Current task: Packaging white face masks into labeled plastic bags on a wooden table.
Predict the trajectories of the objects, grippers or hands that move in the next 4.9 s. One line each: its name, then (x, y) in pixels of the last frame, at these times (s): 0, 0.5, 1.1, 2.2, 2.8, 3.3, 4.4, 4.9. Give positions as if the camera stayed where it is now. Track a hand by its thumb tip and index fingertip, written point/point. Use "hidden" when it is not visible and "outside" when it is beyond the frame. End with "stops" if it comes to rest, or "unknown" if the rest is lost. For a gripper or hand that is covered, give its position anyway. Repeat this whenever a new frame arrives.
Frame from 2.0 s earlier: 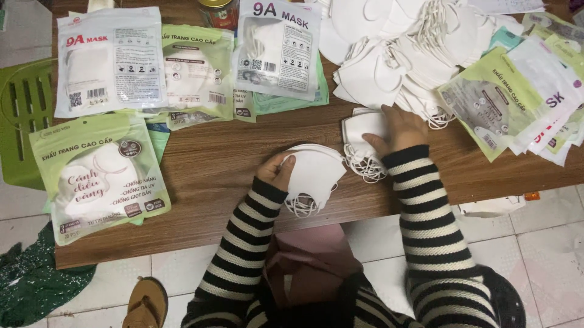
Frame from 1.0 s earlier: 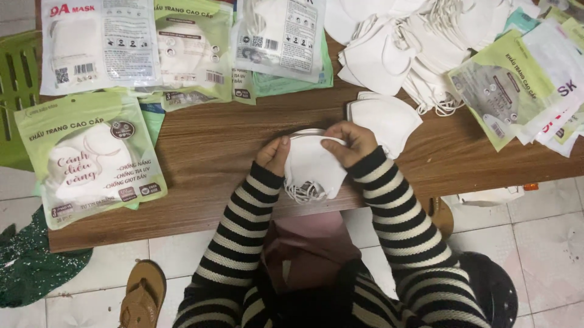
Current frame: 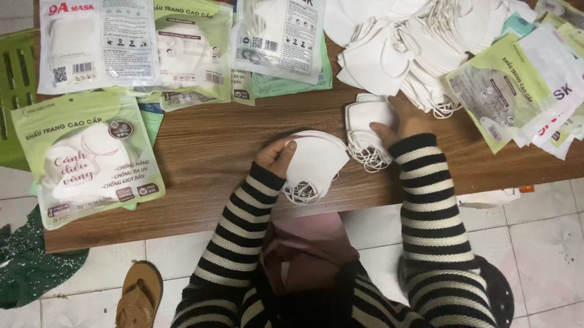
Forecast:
white face mask: (372, 121) (368, 128) (314, 166) hidden hidden hidden hidden hidden
white face mask: hidden hidden (384, 123) (372, 124) (318, 165) hidden hidden hidden
white face mask: hidden hidden hidden hidden (379, 123) (379, 123) (333, 163) hidden
left hand: (292, 143)/(297, 138) (291, 142)/(298, 138) (291, 142)/(299, 142) (293, 143)/(299, 140) (290, 141)/(298, 141) (295, 145)/(298, 138) (293, 144)/(297, 139) (301, 152)/(299, 139)
right hand: (375, 125)/(390, 99) (382, 125)/(387, 118) (319, 151)/(324, 146) (386, 119)/(392, 114) (327, 149)/(332, 143) (361, 121)/(368, 112) (343, 146)/(348, 139) (335, 139)/(340, 129)

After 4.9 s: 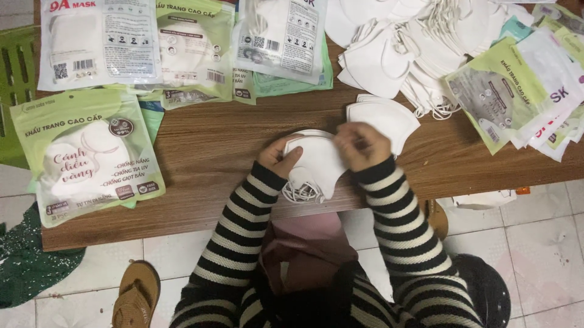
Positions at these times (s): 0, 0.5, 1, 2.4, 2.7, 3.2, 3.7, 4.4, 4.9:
white face mask: (385, 121) (385, 121) (385, 121) (370, 126) (372, 129) (317, 174) (323, 183) hidden hidden
left hand: (301, 151)/(299, 138) (298, 149)/(296, 130) (301, 153)/(305, 148) (300, 152)/(304, 145) (301, 152)/(305, 145) (299, 151)/(304, 147) (279, 142)/(290, 153) (297, 148)/(299, 148) (304, 146)/(305, 144)
right hand: (334, 138)/(340, 128) (369, 127)/(386, 103) (369, 126)/(385, 104) (380, 125)/(383, 111) (390, 125)/(390, 118) (334, 153)/(332, 148) (339, 154)/(339, 146) (371, 135)/(387, 108) (375, 131)/(388, 111)

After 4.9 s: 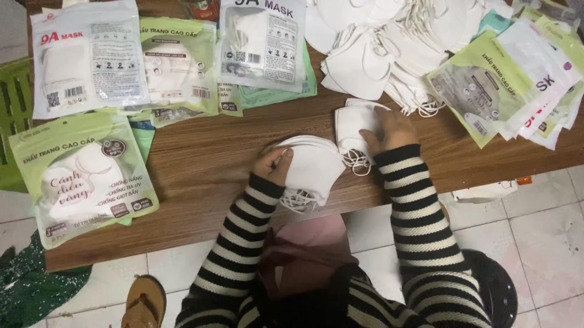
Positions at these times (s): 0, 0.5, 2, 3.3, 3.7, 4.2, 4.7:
stack of white face masks: (308, 168) (299, 164) (288, 172) (296, 185) (295, 179) (300, 180) (296, 175)
white face mask: (357, 126) (370, 128) (311, 178) hidden hidden hidden hidden
left hand: (291, 151)/(293, 149) (262, 148)/(270, 145) (259, 158)/(272, 167) (266, 178)/(272, 169) (269, 176)/(276, 167) (272, 178)/(278, 170) (266, 172)/(278, 168)
right hand: (363, 132)/(375, 111) (393, 118)/(401, 112) (349, 158)/(352, 143) outside outside outside outside

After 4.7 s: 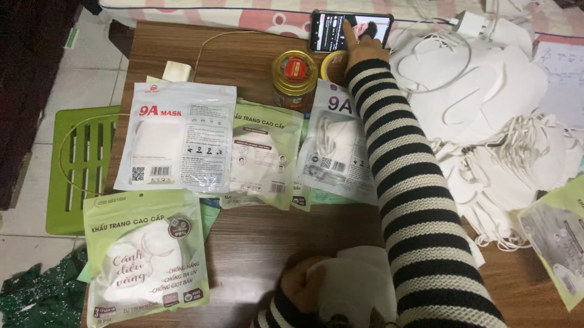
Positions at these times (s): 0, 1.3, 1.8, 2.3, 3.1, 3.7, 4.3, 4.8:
stack of white face masks: (355, 282) (353, 272) (339, 266) (328, 254) (351, 265) (348, 262) stops
white face mask: (435, 234) (435, 234) (435, 234) (435, 234) (421, 224) (418, 221) (419, 223) (421, 225)
left hand: (323, 272)/(334, 266) (317, 254)/(317, 244) (297, 242)/(306, 231) (284, 233)/(290, 217) (313, 245)/(317, 230) stops
right hand: (353, 60)/(347, 19) (397, 88)/(389, 78) (400, 256)/(402, 238) (391, 263)/(398, 240) (424, 236)/(451, 210) (422, 233)/(445, 204) (428, 236)/(444, 211) (433, 235)/(440, 220)

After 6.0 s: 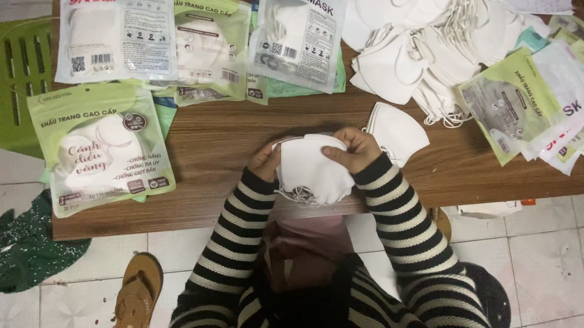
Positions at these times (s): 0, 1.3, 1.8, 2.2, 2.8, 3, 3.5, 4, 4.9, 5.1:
white face mask: (399, 132) (399, 132) (399, 132) (399, 132) (394, 126) (394, 128) (392, 138) (316, 171) hidden hidden
left hand: (280, 145)/(287, 137) (278, 144)/(287, 144) (286, 147)/(290, 145) (282, 147)/(288, 145) (287, 148)/(290, 146) (287, 148)/(291, 146) (287, 149)/(291, 145) (280, 149)/(289, 147) (289, 154)/(291, 145) (290, 154)/(292, 144)
right hand: (324, 149)/(333, 145) (314, 144)/(318, 139) (307, 148)/(309, 141) (389, 132)/(407, 111) (393, 133)/(411, 117) (398, 128)/(408, 119) (400, 123)/(408, 120) (311, 151)/(316, 145) (387, 139)/(406, 116) (388, 138)/(408, 117)

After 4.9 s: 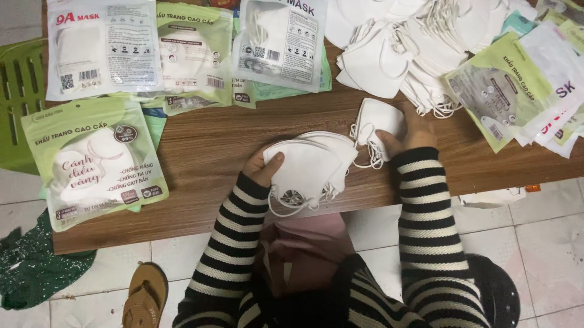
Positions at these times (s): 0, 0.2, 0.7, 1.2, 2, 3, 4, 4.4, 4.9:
white face mask: (380, 122) (380, 122) (349, 140) hidden hidden hidden hidden hidden hidden
white face mask: hidden hidden hidden (390, 124) (390, 124) (378, 121) (377, 129) (386, 122) (307, 166)
left hand: (280, 154)/(283, 145) (280, 154)/(283, 144) (278, 150)/(281, 142) (285, 156)/(284, 140) (286, 155)/(281, 135) (291, 161)/(293, 152) (291, 161)/(293, 152) (291, 160)/(293, 150) (275, 150)/(282, 154)
right hand: (379, 134)/(397, 110) (380, 133)/(399, 111) (365, 127)/(373, 118) (307, 164)/(304, 145) (392, 184)/(364, 179) (381, 135)/(399, 113) (391, 132)/(404, 110) (397, 119)/(404, 112) (319, 156)/(323, 148)

